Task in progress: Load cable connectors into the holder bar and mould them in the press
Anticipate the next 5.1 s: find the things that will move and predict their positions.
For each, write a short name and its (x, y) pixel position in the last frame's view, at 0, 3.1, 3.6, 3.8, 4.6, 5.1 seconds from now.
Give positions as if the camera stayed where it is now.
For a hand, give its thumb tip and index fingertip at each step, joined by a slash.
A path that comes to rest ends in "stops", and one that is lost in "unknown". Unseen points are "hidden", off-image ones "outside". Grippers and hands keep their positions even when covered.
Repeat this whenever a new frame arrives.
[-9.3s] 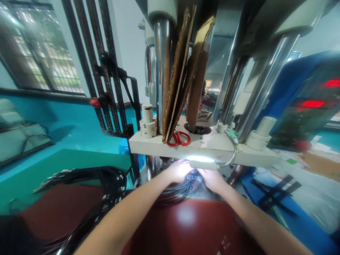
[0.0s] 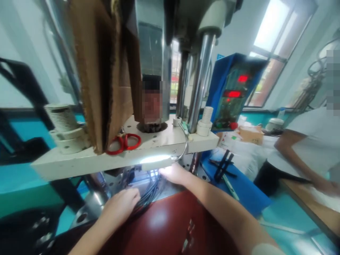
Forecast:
bunch of black cables with metal connectors: (148, 197) (129, 208) stops
bunch of black cables with metal connectors: (188, 239) (188, 239) (188, 239) (188, 239) outside outside

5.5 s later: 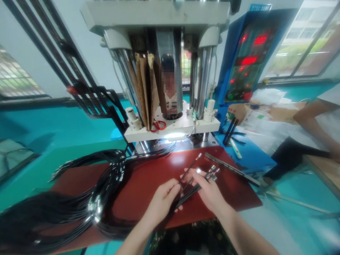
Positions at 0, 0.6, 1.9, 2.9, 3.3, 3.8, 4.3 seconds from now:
bunch of black cables with metal connectors: (190, 191) (190, 193) (184, 184) (187, 190) (182, 181) (185, 185) (191, 189)
long metal holder bar: (232, 169) (232, 169) (227, 168) (184, 170) (194, 172) (191, 173) (191, 173)
left hand: (180, 185)/(180, 196) (194, 191)/(196, 201) (187, 183)/(185, 186) (193, 188)/(191, 195) (184, 177)/(184, 183) (188, 181)/(186, 188) (190, 184)/(190, 191)
right hand: (193, 172)/(187, 170) (197, 168)/(186, 159) (245, 185)/(243, 184) (192, 184)/(189, 175) (199, 179)/(196, 173) (198, 181)/(193, 175) (198, 181)/(194, 176)

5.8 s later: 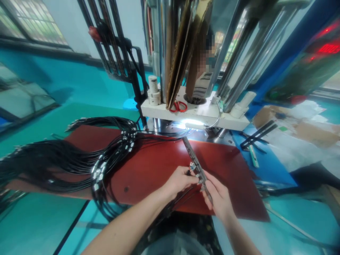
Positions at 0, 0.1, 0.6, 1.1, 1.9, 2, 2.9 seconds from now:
bunch of black cables with metal connectors: (189, 174) (188, 174) (183, 169) (189, 173) (179, 167) (182, 166) (176, 158)
left hand: (200, 179)/(194, 180) (200, 179)/(195, 180) (193, 164)/(190, 168) (194, 169)/(194, 174) (183, 159)/(182, 162) (187, 161)/(185, 167) (184, 153)/(185, 158)

